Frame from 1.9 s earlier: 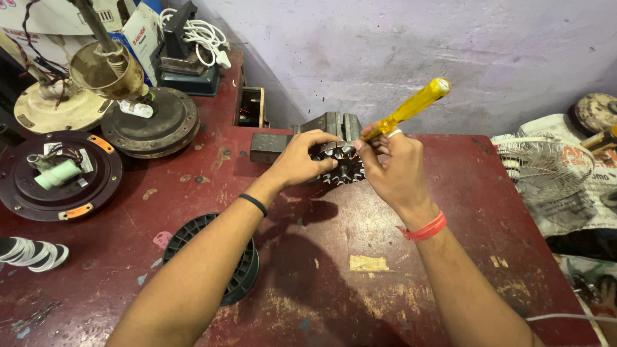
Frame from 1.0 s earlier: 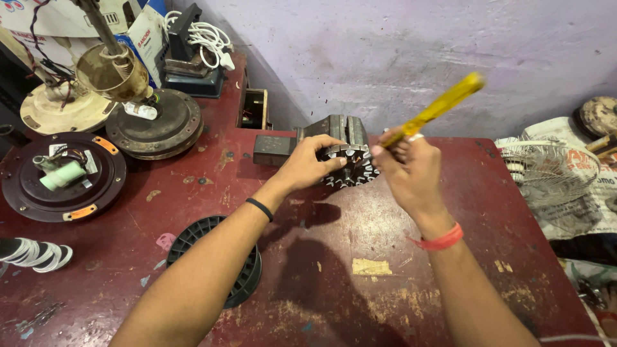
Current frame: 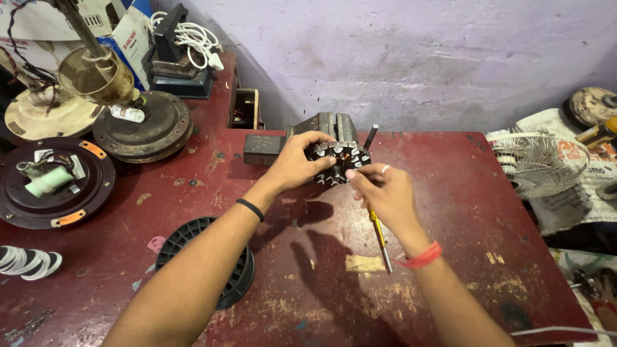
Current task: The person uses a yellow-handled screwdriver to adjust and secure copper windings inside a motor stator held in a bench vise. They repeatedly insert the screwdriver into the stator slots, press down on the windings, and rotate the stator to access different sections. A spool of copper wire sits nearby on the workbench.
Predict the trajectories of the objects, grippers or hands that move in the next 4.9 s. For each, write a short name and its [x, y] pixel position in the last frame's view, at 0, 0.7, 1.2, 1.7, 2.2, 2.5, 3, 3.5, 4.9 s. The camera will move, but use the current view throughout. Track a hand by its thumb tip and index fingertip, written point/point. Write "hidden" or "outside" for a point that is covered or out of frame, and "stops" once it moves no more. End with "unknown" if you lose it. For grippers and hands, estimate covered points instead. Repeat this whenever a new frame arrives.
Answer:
black spool of copper wire: [204, 263] [204, 263] [204, 263] [204, 263] [204, 263] [204, 263] [204, 263] [220, 260] [197, 277]
left hand: [333, 161]/[332, 143] [334, 160]/[332, 146] [338, 159]/[330, 142] [330, 158]/[339, 139] [326, 166]/[338, 161] [316, 139]/[328, 132] [255, 259]/[256, 192] [209, 256]/[181, 225] [338, 194]/[363, 168]
right hand: [351, 174]/[353, 175] [351, 184]/[349, 181] [339, 215]/[337, 213] [343, 228]/[342, 224] [345, 224]/[342, 224] [341, 232]/[341, 229] [317, 271]/[303, 266] [321, 258]/[308, 269] [364, 275]/[348, 278]

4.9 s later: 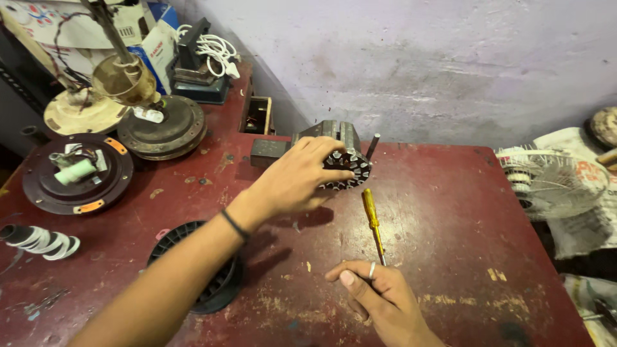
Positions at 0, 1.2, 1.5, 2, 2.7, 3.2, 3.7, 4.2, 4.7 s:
left hand: [327, 199]/[351, 176] [332, 167]/[332, 143] [323, 171]/[331, 150] [323, 170]/[327, 154] [331, 172]/[331, 147] [335, 170]/[331, 144] [336, 186]/[332, 176] [331, 165]/[324, 156] [327, 169]/[334, 156]
right hand: [348, 279]/[333, 282] [388, 181]/[372, 183] [384, 186]/[369, 187] [374, 212]/[361, 216] [374, 234]/[361, 240] [346, 255]/[336, 262] [358, 247]/[346, 251] [380, 197]/[366, 197] [369, 172]/[356, 175]

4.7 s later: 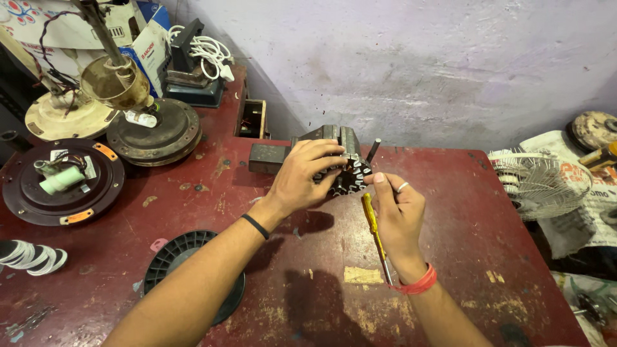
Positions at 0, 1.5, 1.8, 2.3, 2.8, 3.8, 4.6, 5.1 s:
left hand: [336, 174]/[344, 161] [334, 177]/[334, 155] [339, 175]/[335, 155] [332, 168]/[337, 139] [333, 169]/[338, 142] [339, 173]/[335, 145] [337, 171]/[336, 156] [338, 172]/[335, 156]
right hand: [379, 177]/[366, 180] [364, 197]/[353, 200] [360, 203]/[349, 209] [359, 210]/[349, 218] [348, 196]/[347, 195] [351, 184]/[349, 185] [352, 187]/[349, 186] [344, 215]/[340, 214]

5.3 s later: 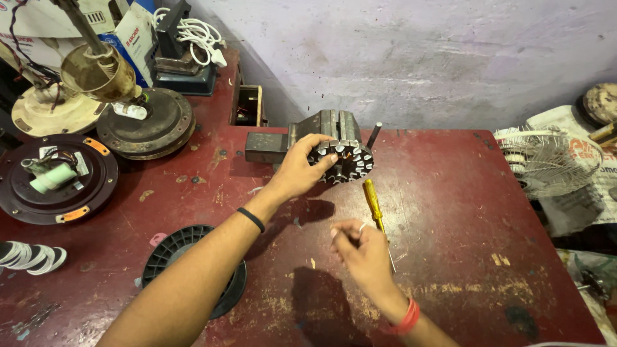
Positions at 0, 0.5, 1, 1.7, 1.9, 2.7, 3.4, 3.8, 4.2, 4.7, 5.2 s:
yellow-handled screwdriver: [378, 218] [378, 218] [379, 220] [409, 173] [413, 159] [385, 136] [368, 117] [371, 114] [380, 119] [383, 194] [370, 211]
left hand: [335, 157]/[333, 141] [334, 157]/[335, 134] [337, 157]/[336, 134] [336, 159]/[335, 124] [337, 161]/[333, 121] [335, 159]/[335, 126] [332, 155]/[335, 128] [328, 155]/[334, 131] [330, 156]/[335, 131] [323, 158]/[335, 133] [319, 172]/[343, 146]
right hand: [336, 233]/[330, 232] [352, 252]/[350, 243] [380, 241]/[385, 229] [384, 199]/[387, 187] [385, 182]/[389, 169] [356, 145]/[362, 137] [346, 136]/[349, 131] [350, 139]/[348, 135] [357, 143]/[351, 140] [379, 215]/[384, 217] [370, 206]/[377, 206]

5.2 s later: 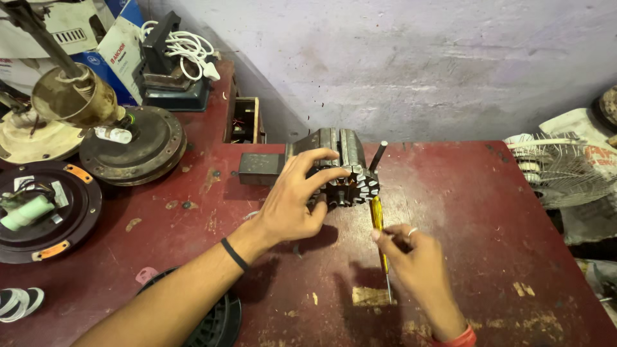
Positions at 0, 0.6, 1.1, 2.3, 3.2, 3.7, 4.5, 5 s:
left hand: [317, 202]/[344, 173] [337, 210]/[343, 193] [339, 202]/[335, 190] [336, 198]/[333, 168] [338, 197]/[328, 162] [332, 186]/[329, 163] stops
right hand: [376, 234]/[384, 232] [342, 222]/[339, 218] [361, 197]/[360, 189] [353, 194]/[352, 184] [348, 179]/[349, 169] [349, 179]/[351, 169] [347, 189]/[347, 180] [342, 193]/[345, 181]

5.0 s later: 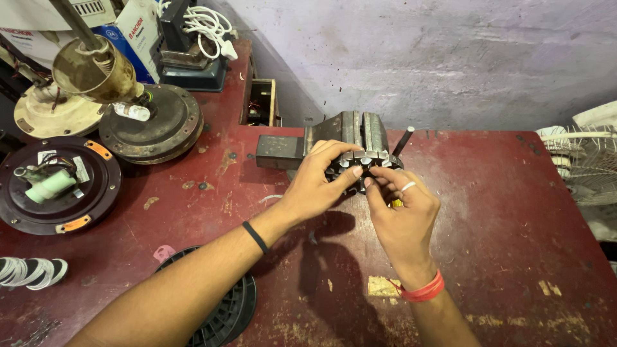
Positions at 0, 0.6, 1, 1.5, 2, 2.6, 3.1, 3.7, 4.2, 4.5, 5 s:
yellow-handled screwdriver: [401, 237] [401, 237] [401, 237] [401, 237] [401, 237] [381, 234] [520, 216] [445, 181] [431, 187] [436, 218] [440, 235]
left hand: [359, 171]/[358, 151] [363, 172]/[358, 153] [364, 175]/[360, 151] [362, 173]/[359, 146] [362, 170]/[362, 141] [354, 173]/[357, 138] [356, 173]/[360, 146] stops
right hand: [369, 180]/[374, 168] [380, 189]/[382, 180] [382, 197]/[381, 187] [378, 223]/[382, 214] [371, 240]/[379, 230] [400, 265]/[397, 266] [451, 215]/[446, 206] [392, 176]/[394, 167] [386, 179]/[388, 172] [390, 191]/[390, 184] [396, 196]/[395, 190]

